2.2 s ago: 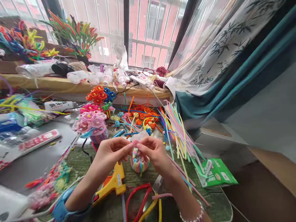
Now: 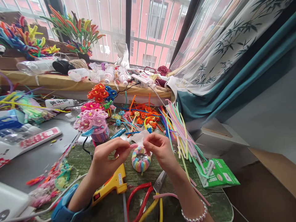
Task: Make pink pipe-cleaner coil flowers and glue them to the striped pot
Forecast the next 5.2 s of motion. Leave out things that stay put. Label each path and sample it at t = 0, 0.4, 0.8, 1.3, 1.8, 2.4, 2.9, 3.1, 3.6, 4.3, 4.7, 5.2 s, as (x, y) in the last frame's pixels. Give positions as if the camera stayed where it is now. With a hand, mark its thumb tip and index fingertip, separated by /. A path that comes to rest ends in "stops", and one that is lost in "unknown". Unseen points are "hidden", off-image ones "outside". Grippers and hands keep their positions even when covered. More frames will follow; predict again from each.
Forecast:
pink pipe-cleaner coil: (134, 146) (137, 148) (138, 146) (136, 146) (133, 144) (131, 144) (128, 142) (129, 143) (133, 145) (133, 147) stops
left hand: (132, 149)/(132, 152) (128, 158)/(137, 154) (131, 152)/(136, 149) (134, 146)/(134, 152) (133, 145)/(133, 150) (131, 144)/(130, 148) (130, 141)/(129, 146) (129, 143)/(129, 148) (132, 146)/(132, 151) (133, 146)/(132, 152) stops
right hand: (142, 143)/(145, 145) (144, 140)/(145, 145) (139, 146)/(144, 128) (141, 143)/(143, 133) (138, 147)/(134, 146) (153, 136)/(152, 140) (147, 140)/(151, 154) (140, 145)/(144, 148) (132, 149)/(133, 154) (139, 144)/(141, 145) (136, 148)/(135, 149) (132, 151)/(134, 150)

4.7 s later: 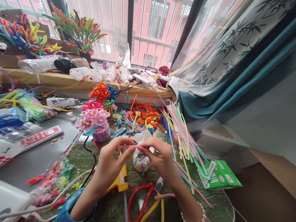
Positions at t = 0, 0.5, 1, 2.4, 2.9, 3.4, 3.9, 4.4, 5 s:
pink pipe-cleaner coil: (136, 147) (136, 148) (137, 149) (139, 148) (139, 148) (138, 148) (138, 155) (138, 158) (138, 158)
left hand: (135, 146)/(135, 149) (135, 148)/(135, 150) (138, 149)/(136, 152) (141, 150)/(138, 153) (140, 150)/(138, 155) (139, 150)/(137, 153) (144, 155)/(138, 162) (141, 158)/(135, 164) (141, 158)/(134, 164)
right hand: (139, 148)/(137, 149) (135, 150)/(136, 150) (136, 151)/(139, 151) (136, 154)/(138, 153) (137, 150)/(139, 150) (138, 149)/(138, 152) (138, 154)/(138, 159) (138, 157)/(136, 161) (138, 154)/(138, 158)

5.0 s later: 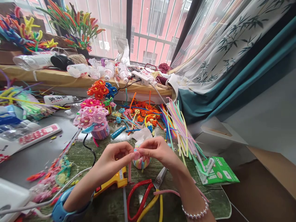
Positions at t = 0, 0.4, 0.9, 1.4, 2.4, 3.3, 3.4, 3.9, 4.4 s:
pink pipe-cleaner coil: (136, 155) (136, 155) (137, 152) (138, 150) (137, 158) (134, 147) (134, 146) (136, 151) (135, 150)
left hand: (140, 155)/(133, 161) (140, 156)/(133, 161) (137, 150)/(134, 156) (139, 152)/(137, 157) (141, 159)/(138, 165) (138, 148)/(136, 151) (138, 147)/(136, 150) (139, 153)/(135, 157) (138, 151)/(133, 154)
right hand: (136, 151)/(137, 156) (136, 155)/(136, 158) (136, 156)/(137, 157) (137, 153)/(140, 152) (137, 161)/(138, 162) (135, 146)/(137, 147) (134, 146)/(136, 147) (136, 151)/(136, 154) (136, 151)/(137, 152)

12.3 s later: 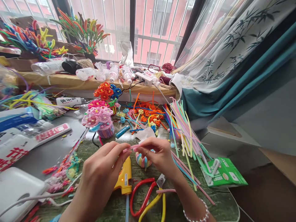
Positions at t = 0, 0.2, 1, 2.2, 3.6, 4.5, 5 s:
pink pipe-cleaner coil: (135, 148) (135, 148) (135, 147) (136, 143) (140, 141) stops
left hand: (129, 150)/(131, 150) (131, 151)/(129, 154) (135, 152)/(135, 156) (138, 146)/(135, 150) (141, 142)/(138, 145) stops
right hand: (135, 151)/(136, 150) (135, 151)/(136, 150) (137, 147)/(137, 148) (140, 143)/(140, 150) (138, 142)/(139, 144) (139, 142)/(139, 142) (138, 142)/(137, 141)

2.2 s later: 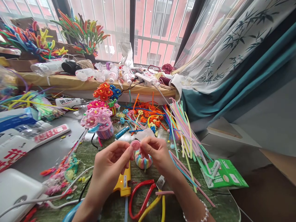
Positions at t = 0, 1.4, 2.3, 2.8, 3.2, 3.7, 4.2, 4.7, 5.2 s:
pink pipe-cleaner coil: (136, 145) (139, 142) (138, 141) (139, 141) (138, 141) (138, 141) (138, 140) (140, 143) (139, 139)
left hand: (137, 147)/(134, 152) (140, 143)/(137, 147) (140, 141)/(138, 145) (139, 141)/(137, 146) (139, 141)/(136, 145) (139, 140)/(137, 144) (139, 140)/(136, 145) (141, 141)/(138, 146) (141, 142)/(139, 143)
right hand: (140, 144)/(139, 152) (138, 144)/(138, 145) (138, 143)/(139, 143) (137, 143)/(137, 142) (138, 143)/(137, 142) (137, 141)/(137, 142) (142, 139)/(141, 142) (139, 143)/(138, 143) (138, 140)/(137, 141)

